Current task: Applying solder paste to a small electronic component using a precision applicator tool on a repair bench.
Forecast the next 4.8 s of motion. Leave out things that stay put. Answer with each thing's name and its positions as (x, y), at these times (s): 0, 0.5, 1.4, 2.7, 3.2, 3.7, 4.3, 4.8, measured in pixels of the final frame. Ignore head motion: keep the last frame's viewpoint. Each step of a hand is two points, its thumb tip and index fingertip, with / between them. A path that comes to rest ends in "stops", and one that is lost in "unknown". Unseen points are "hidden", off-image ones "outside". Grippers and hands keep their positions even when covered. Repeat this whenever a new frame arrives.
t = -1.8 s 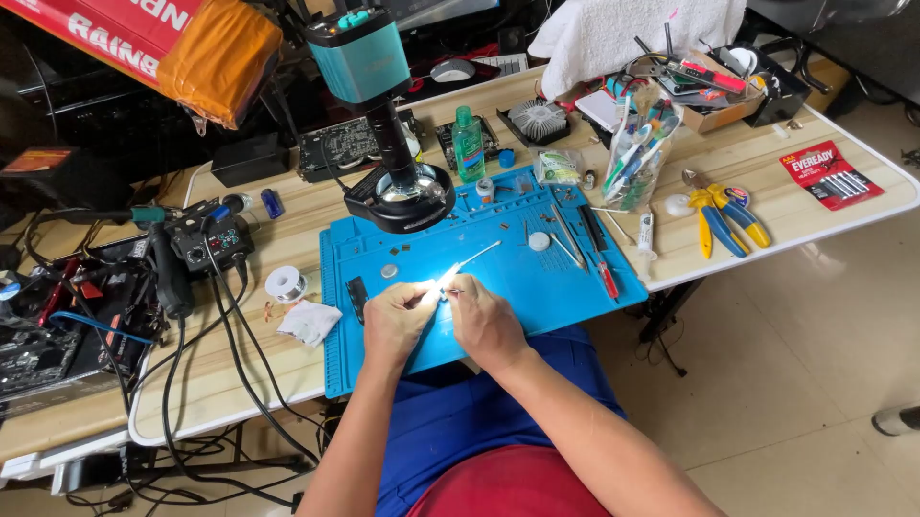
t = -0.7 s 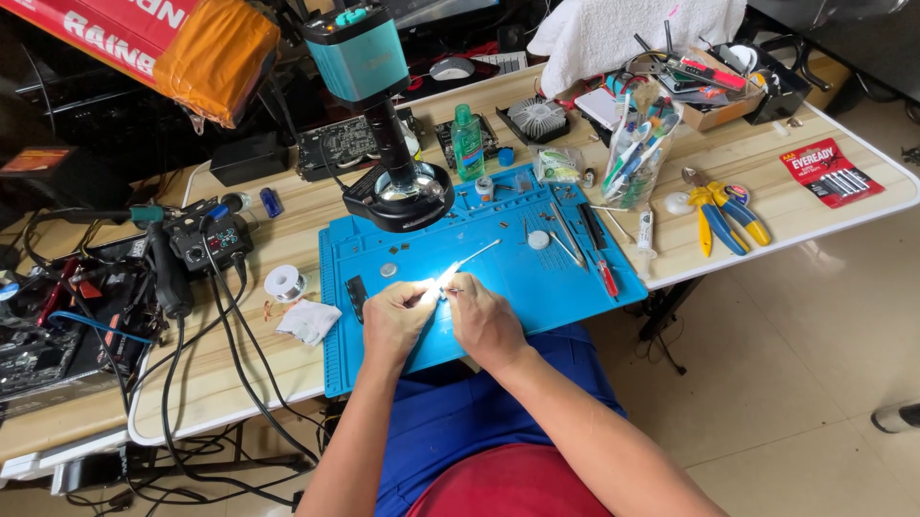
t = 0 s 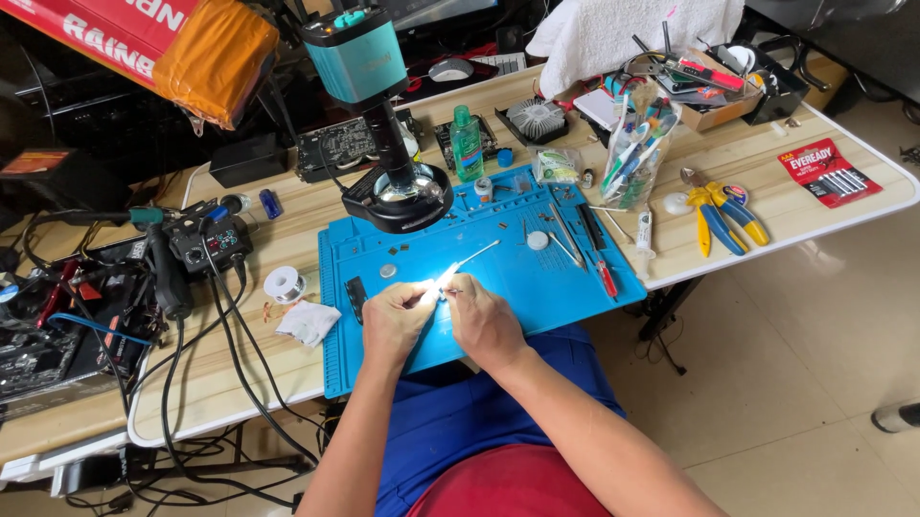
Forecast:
black pen-like precision tool: (451, 293) (452, 292) (478, 268) stops
right hand: (445, 291)/(450, 291) (448, 291)/(451, 290) (476, 276)/(470, 273) stops

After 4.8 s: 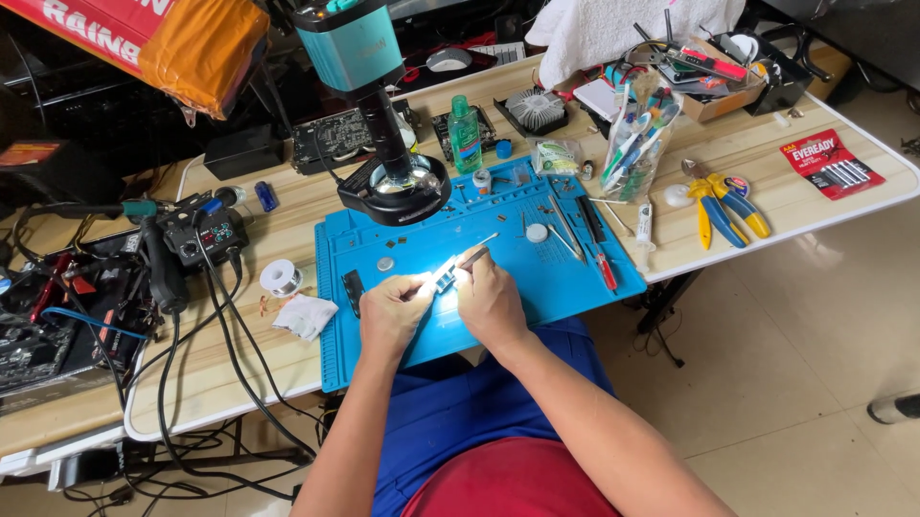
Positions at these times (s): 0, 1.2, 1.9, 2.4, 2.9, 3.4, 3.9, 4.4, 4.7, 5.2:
black pen-like precision tool: (470, 260) (481, 238) (473, 242) (473, 241) (469, 242) (470, 245) (478, 287) (466, 294) stops
right hand: (470, 270)/(463, 268) (459, 255)/(458, 250) (457, 258)/(454, 253) (458, 259)/(453, 254) (454, 259)/(451, 255) (450, 260)/(449, 252) (461, 292)/(466, 282) stops

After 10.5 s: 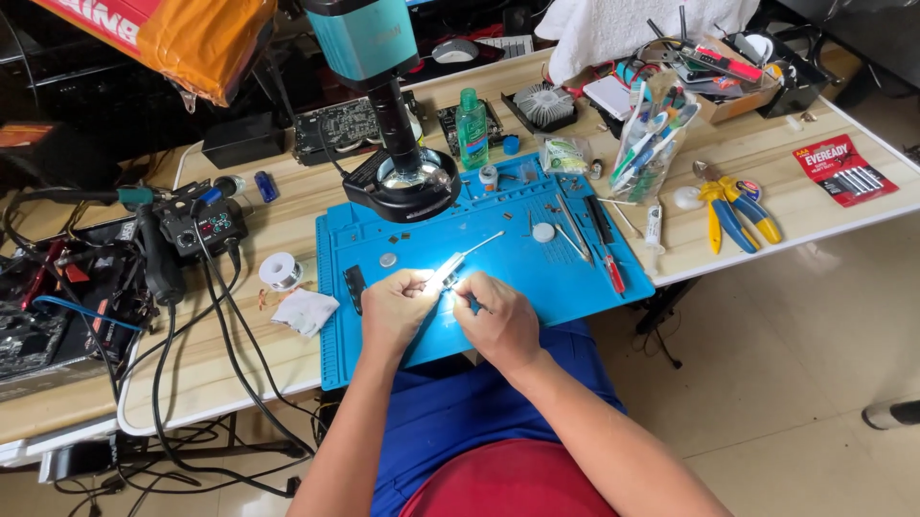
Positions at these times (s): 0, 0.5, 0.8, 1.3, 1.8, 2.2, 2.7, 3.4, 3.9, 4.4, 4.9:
black pen-like precision tool: (467, 299) (467, 298) (468, 298) (468, 298) (469, 297) (469, 298) (481, 294) (486, 225) (478, 226) (479, 227) (487, 223)
right hand: (468, 292)/(469, 301) (467, 291)/(468, 301) (468, 291)/(469, 301) (467, 290)/(468, 297) (467, 290)/(468, 297) (467, 291)/(469, 298) (467, 293)/(469, 287) (466, 243)/(468, 235) (464, 247)/(461, 240) (466, 249)/(461, 241) (470, 240)/(468, 234)

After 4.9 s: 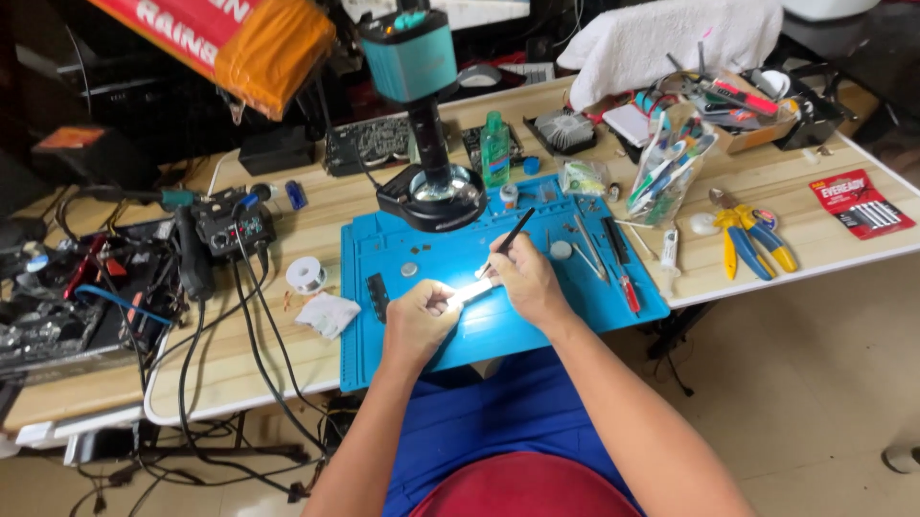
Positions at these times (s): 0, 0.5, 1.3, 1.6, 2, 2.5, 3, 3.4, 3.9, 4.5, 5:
black pen-like precision tool: (509, 240) (499, 249) (495, 253) (499, 251) (499, 246) (496, 249) (497, 248) (497, 248) (502, 248) (500, 246) (525, 261)
right hand: (492, 255)/(490, 250) (482, 264)/(481, 260) (480, 266)/(479, 262) (482, 264)/(481, 260) (486, 263)/(484, 256) (486, 261)/(483, 253) (485, 262)/(482, 252) (486, 261)/(482, 252) (488, 261)/(484, 252) (486, 267)/(481, 258) (503, 275)/(505, 274)

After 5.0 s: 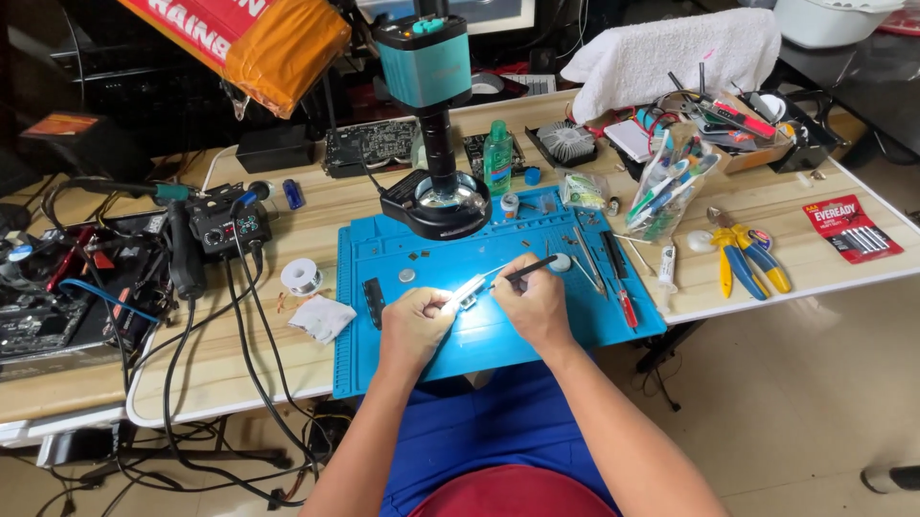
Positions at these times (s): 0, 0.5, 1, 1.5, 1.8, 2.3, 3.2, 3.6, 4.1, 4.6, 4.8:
black pen-like precision tool: (523, 271) (509, 274) (501, 275) stops
right hand: (501, 284)/(503, 283) (494, 290)/(491, 283) (487, 287)/(486, 283) stops

